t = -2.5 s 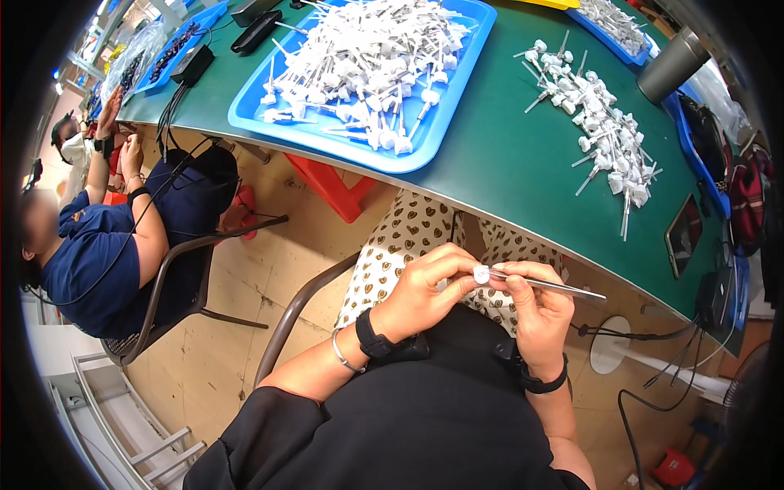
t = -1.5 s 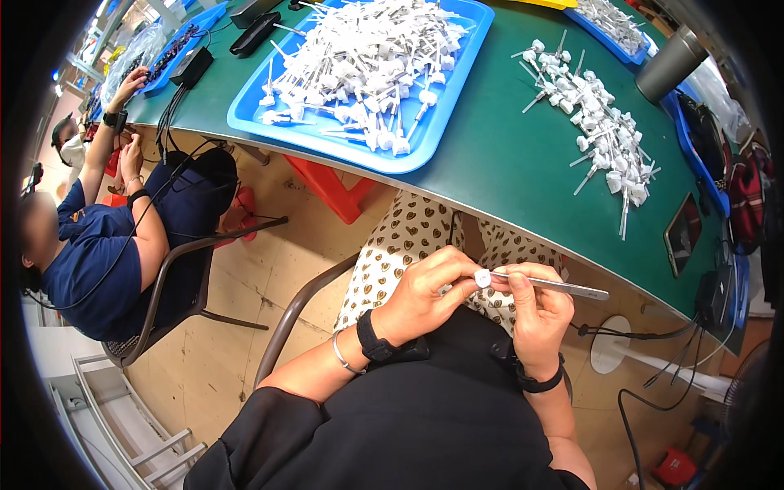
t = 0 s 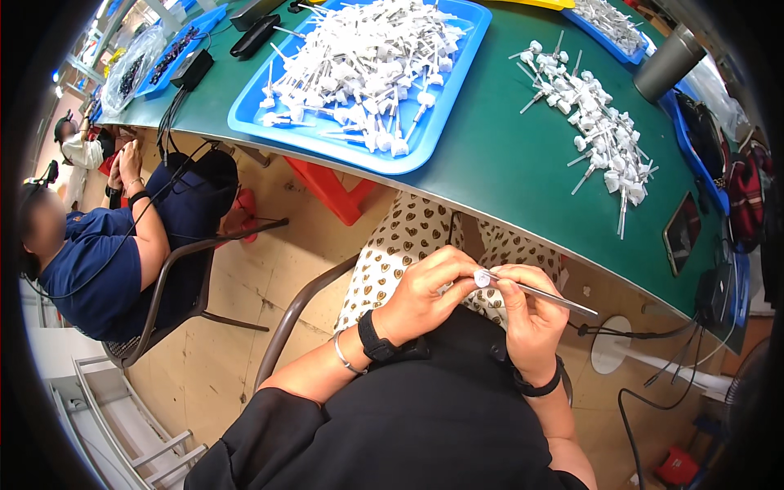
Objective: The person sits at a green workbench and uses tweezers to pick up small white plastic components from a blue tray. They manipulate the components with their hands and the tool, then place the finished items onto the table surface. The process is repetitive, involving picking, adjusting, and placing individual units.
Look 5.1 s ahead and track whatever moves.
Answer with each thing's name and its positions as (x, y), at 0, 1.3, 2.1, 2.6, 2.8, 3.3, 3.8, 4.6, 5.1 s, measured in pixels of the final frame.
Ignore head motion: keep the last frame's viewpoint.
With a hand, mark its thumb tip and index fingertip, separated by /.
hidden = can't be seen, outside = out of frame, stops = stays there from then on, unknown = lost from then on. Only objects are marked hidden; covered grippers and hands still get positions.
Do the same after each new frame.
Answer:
metal tweezers: (545, 295) (540, 299) (549, 283) (558, 281) (577, 288) (586, 298) (589, 295) (564, 288) (554, 292)
white plastic component with stem: (481, 278) (480, 281) (474, 273) (474, 270) (419, 166) hidden hidden hidden hidden
left hand: (474, 282)/(480, 272) (476, 287)/(479, 279) (471, 282)/(478, 273) (472, 279)/(476, 266) (414, 178)/(414, 158) (528, 121)/(518, 109) (501, 60)/(487, 53) (485, 278)/(489, 268) (479, 276)/(481, 267)
right hand: (499, 280)/(500, 271) (492, 280)/(494, 279) (511, 276)/(511, 263) (530, 273)/(528, 258) (548, 278)/(546, 263) (548, 287)/(552, 268) (547, 283)/(551, 267) (523, 282)/(530, 261) (509, 283)/(514, 271)

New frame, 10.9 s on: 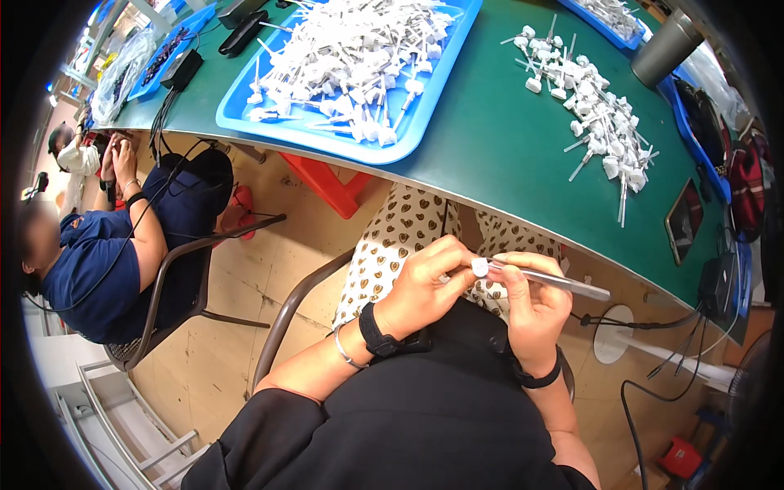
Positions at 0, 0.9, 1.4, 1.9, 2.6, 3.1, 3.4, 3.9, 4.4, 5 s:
metal tweezers: (551, 279) (545, 284) (545, 285) (540, 287) (577, 280) (607, 296) (605, 296) (606, 283) (561, 288) (550, 292)
white plastic component with stem: (533, 85) (533, 85) (533, 85) (533, 85) (533, 85) (533, 85) (526, 132) (503, 233) (481, 262) (483, 261)
left hand: (475, 273)/(477, 267) (470, 271)/(476, 262) (472, 274)/(480, 267) (474, 276)/(477, 270) (468, 257)/(474, 246) (471, 62)/(497, 42) (514, 77)/(521, 79) (503, 252)/(512, 227) (486, 264)/(480, 261) (485, 267)/(479, 263)
right hand: (502, 268)/(502, 263) (495, 268)/(497, 264) (493, 270)/(493, 267) (488, 272)/(491, 268) (548, 270)/(547, 253) (571, 280)/(579, 259) (568, 280)/(577, 261) (577, 277)/(579, 252) (516, 274)/(522, 262) (500, 270)/(508, 265)

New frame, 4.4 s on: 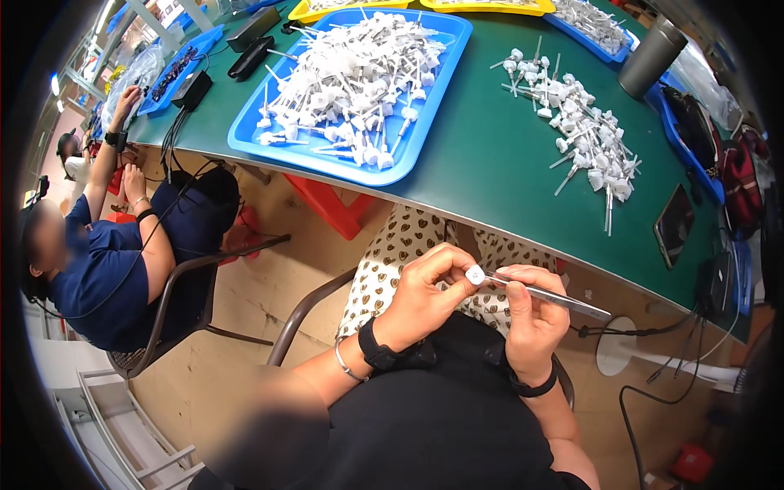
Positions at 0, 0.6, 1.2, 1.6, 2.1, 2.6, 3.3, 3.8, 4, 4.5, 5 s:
right hand: (506, 285)/(512, 274) (492, 282)/(499, 276) (496, 281)/(500, 273) (490, 282)/(494, 277) (498, 278)/(498, 273) (499, 276)/(500, 271) (500, 275)/(501, 271) (492, 278)/(494, 273) stops

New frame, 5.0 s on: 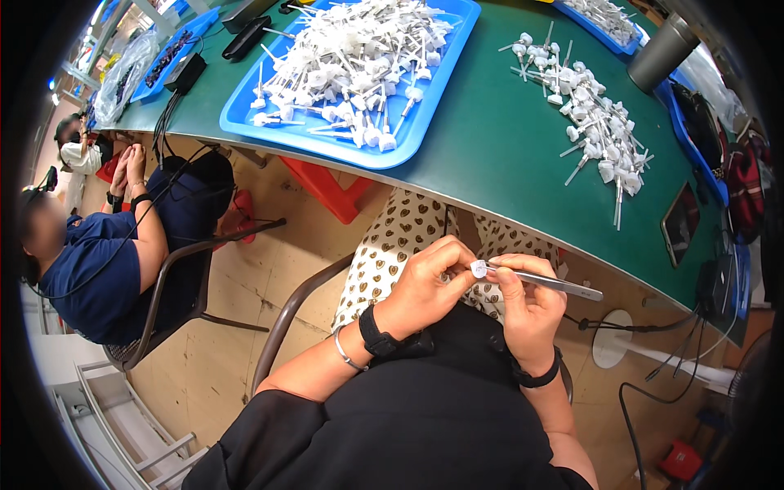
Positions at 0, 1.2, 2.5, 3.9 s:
metal tweezers: (546, 281) (545, 282) (599, 276) (566, 278)
white plastic component with stem: (478, 268) (481, 272) (346, 81) hidden
white plastic component with stem: (588, 156) (588, 156) (588, 156) (485, 271)
left hand: (476, 272)/(470, 269) (477, 274)/(472, 272) (354, 92)/(351, 70) (483, 274)/(486, 268)
right hand: (497, 270)/(501, 264) (494, 269)/(495, 267) (572, 266)/(570, 252) (528, 269)/(531, 255)

